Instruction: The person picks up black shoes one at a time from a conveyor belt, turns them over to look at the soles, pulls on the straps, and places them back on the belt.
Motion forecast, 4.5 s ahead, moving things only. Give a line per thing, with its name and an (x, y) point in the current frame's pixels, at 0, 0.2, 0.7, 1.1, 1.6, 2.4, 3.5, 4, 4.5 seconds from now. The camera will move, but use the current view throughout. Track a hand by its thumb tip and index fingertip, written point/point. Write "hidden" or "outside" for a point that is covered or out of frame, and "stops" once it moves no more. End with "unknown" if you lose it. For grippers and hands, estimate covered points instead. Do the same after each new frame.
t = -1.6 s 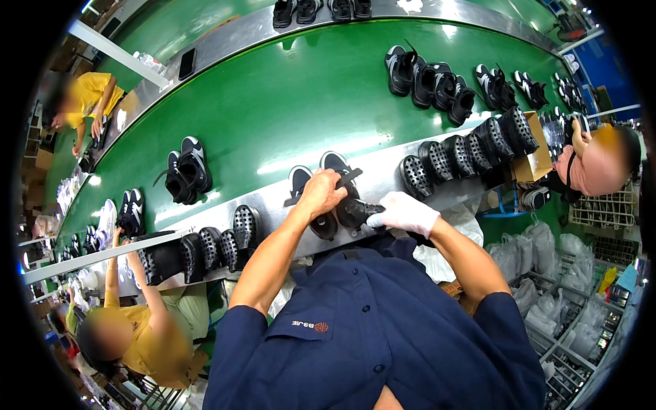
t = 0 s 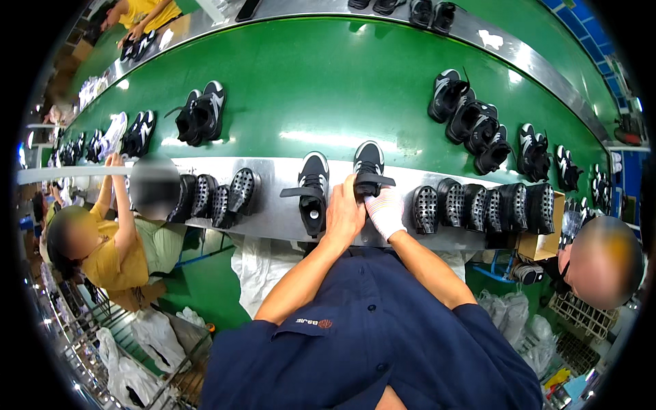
black and grey strap sneaker: (313, 192) (317, 187) (323, 184) (323, 184) (323, 184) (325, 176) (322, 183) (321, 181) (304, 202)
black and grey strap sneaker: (368, 172) (364, 181) (356, 179) stops
black perforated plastic shoe insert: (242, 191) (242, 191) (242, 191) (227, 205) (314, 230) hidden hidden hidden hidden
left hand: (358, 206)/(353, 184) (322, 217)/(309, 202) (238, 222)/(220, 219) (245, 233)/(225, 225) (308, 199)/(307, 195) (342, 195)/(343, 188) (320, 203)/(322, 187) (321, 208)/(328, 203) (305, 228)/(297, 214)
right hand: (369, 197)/(376, 192) (366, 197)/(375, 192) (359, 210)/(368, 202) (281, 222)/(290, 204) (309, 252)/(334, 230) (341, 209)/(349, 207) (336, 208)/(346, 201) (332, 206)/(342, 205) (313, 225)/(321, 215)

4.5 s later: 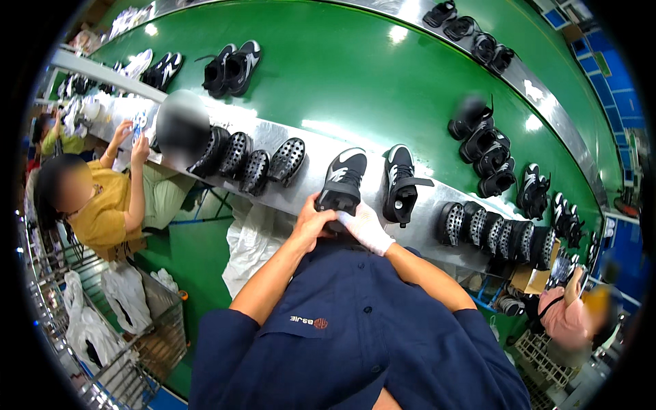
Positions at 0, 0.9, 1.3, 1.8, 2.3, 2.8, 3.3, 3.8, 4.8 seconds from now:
black and grey strap sneaker: (341, 188) (335, 218) (334, 223) (328, 187) (332, 168) (333, 175) stops
left hand: (337, 213)/(327, 198) (316, 219)/(346, 188) (314, 225)/(345, 184) (317, 205)/(312, 198) (338, 191)/(340, 186) (382, 214)/(379, 208) (383, 201)/(372, 200) (381, 194)/(376, 202) (375, 193)/(375, 202)
right hand: (343, 211)/(350, 204) (350, 222)/(352, 219) (340, 224)/(343, 224) (354, 199)/(361, 198) (344, 194)/(351, 197) (414, 205)/(420, 205) (371, 204)/(376, 209) (408, 182)/(403, 187) (388, 202)/(386, 209)

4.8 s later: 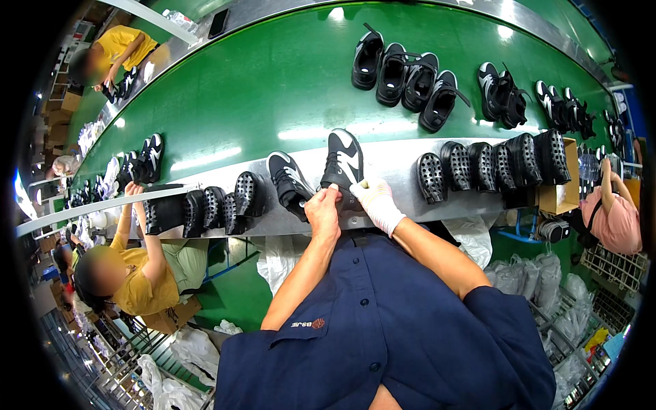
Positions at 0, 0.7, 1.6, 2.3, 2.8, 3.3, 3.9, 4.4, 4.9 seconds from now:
left hand: (334, 184)/(339, 192) (345, 193)/(344, 200) (333, 198)/(328, 176) (330, 195)/(324, 175) (353, 197)/(341, 185) (337, 181)/(333, 182) (336, 177)/(337, 181) stops
right hand: (352, 186)/(355, 193) (353, 196)/(363, 186) (345, 206)/(355, 206) (353, 192)/(355, 188) (360, 190)/(362, 183) (347, 180)/(350, 183) (348, 160)/(355, 170) (354, 175)/(357, 188) (355, 179)/(358, 190)

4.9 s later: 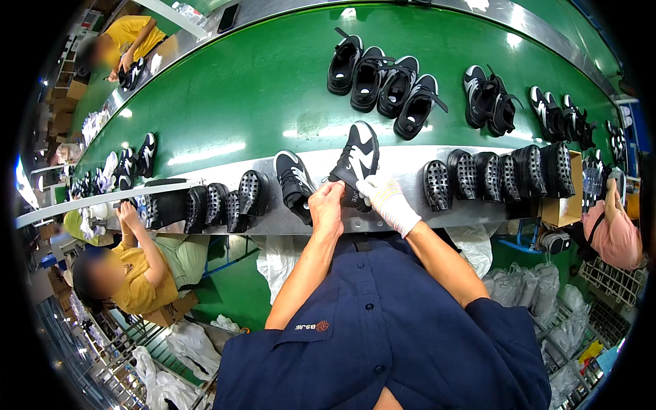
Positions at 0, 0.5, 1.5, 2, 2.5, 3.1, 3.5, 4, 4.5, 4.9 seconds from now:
black and grey strap sneaker: (295, 186) (295, 186) (295, 186) (295, 186) (293, 186) (291, 184) (291, 190) (250, 129) (207, 120) (207, 120)
black and grey strap sneaker: (356, 164) (356, 164) (348, 162) (354, 162) (338, 177) (327, 170) (329, 183) (280, 126) (229, 118) (229, 118)
black and grey strap sneaker: (344, 65) (344, 65) (344, 65) (344, 65) (344, 65) (344, 65) (344, 65) (344, 65) (344, 65) (323, 132)
black and grey strap sneaker: (368, 79) (368, 79) (368, 79) (368, 79) (368, 79) (368, 79) (368, 79) (368, 79) (368, 79) (351, 119)
black and grey strap sneaker: (398, 86) (398, 86) (398, 86) (398, 86) (398, 86) (398, 86) (398, 86) (366, 77) (436, 70) (436, 70)
black and grey strap sneaker: (416, 107) (416, 107) (416, 107) (416, 107) (416, 107) (416, 107) (416, 107) (402, 96) (459, 87) (459, 87)
left hand: (342, 181)/(345, 186) (342, 181)/(346, 185) (344, 181)/(341, 185) (356, 206)/(350, 194) (323, 226)/(315, 212) (339, 203)/(339, 195) (336, 230)/(335, 210) (270, 160)/(271, 149) (283, 109)/(286, 92) (323, 161)/(330, 150)
right hand: (359, 184)/(362, 195) (360, 176)/(362, 189) (354, 186)/(361, 194) (362, 191)/(368, 190) (351, 190)/(361, 189) (352, 194)/(355, 191) (347, 197)/(355, 186) (363, 114)/(377, 109) (376, 107)/(386, 92) (356, 162)/(358, 148)

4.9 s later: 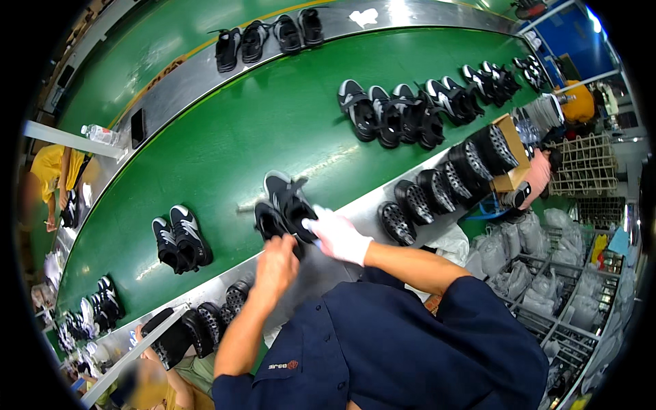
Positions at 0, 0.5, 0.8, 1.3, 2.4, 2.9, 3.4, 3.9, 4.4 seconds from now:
black and grey strap sneaker: (274, 227) (285, 260) (285, 260) (285, 260) (285, 260) (285, 260) (286, 264) (294, 260) (294, 260)
black and grey strap sneaker: (293, 205) (329, 259) (329, 259) (329, 259) (322, 228) (325, 233) (329, 227) (330, 234) (330, 234)
black perforated plastic shoe insert: (397, 222) (397, 222) (411, 235) (380, 276) hidden hidden hidden hidden hidden
black perforated plastic shoe insert: (238, 297) (238, 297) (238, 297) (238, 297) (238, 297) (238, 297) (238, 297) (238, 297) (269, 304)
left hand: (288, 254)/(289, 243) (345, 281)/(342, 279) (375, 260)/(368, 250) (349, 248)/(331, 234) (328, 238)/(311, 223) (340, 252)/(304, 224) (320, 279)/(292, 276) (260, 328)/(250, 333) (285, 335)/(261, 336)
right hand: (315, 239)/(311, 226) (400, 248)/(418, 229) (408, 248)/(417, 235) (376, 283)/(386, 271) (340, 247)/(344, 240) (344, 244)/(348, 226) (346, 232)/(346, 220) (351, 250)/(357, 235) (278, 318)/(277, 306)

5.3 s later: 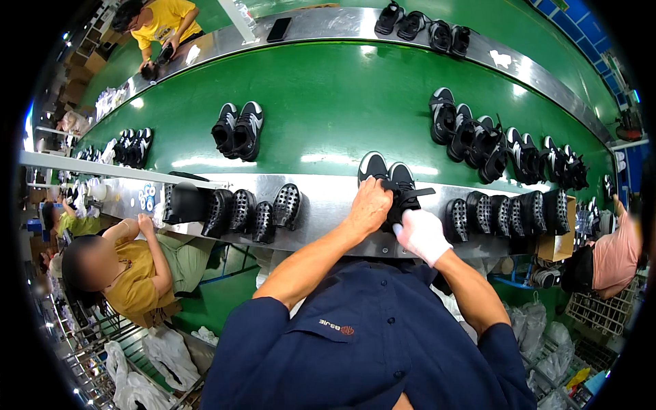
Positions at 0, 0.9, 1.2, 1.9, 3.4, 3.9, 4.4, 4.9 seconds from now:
black and grey strap sneaker: (374, 179) (364, 186) (362, 190) (365, 197) (281, 133) stops
black and grey strap sneaker: (442, 115) (442, 115) (442, 115) (442, 115) (431, 113) (379, 193) stops
black and grey strap sneaker: (461, 132) (461, 132) (461, 132) (461, 132) (457, 119) (408, 186) stops
black perforated plastic shoe insert: (457, 219) (457, 219) (457, 219) (457, 219) (457, 219) (457, 219) (467, 222) (421, 229)
left hand: (382, 203)/(381, 196) (364, 209)/(350, 180) (365, 211)/(353, 183) (365, 226)/(372, 216) (426, 150)/(435, 142) (378, 236)/(380, 228) (428, 237)/(431, 227) (415, 199)/(409, 191)
right hand: (397, 226)/(406, 227) (373, 205)/(387, 197) (375, 205)/(387, 195) (396, 208)/(400, 207) (434, 157)/(441, 153) (411, 234)/(422, 219) (462, 246)/(476, 243) (419, 246)/(430, 248)

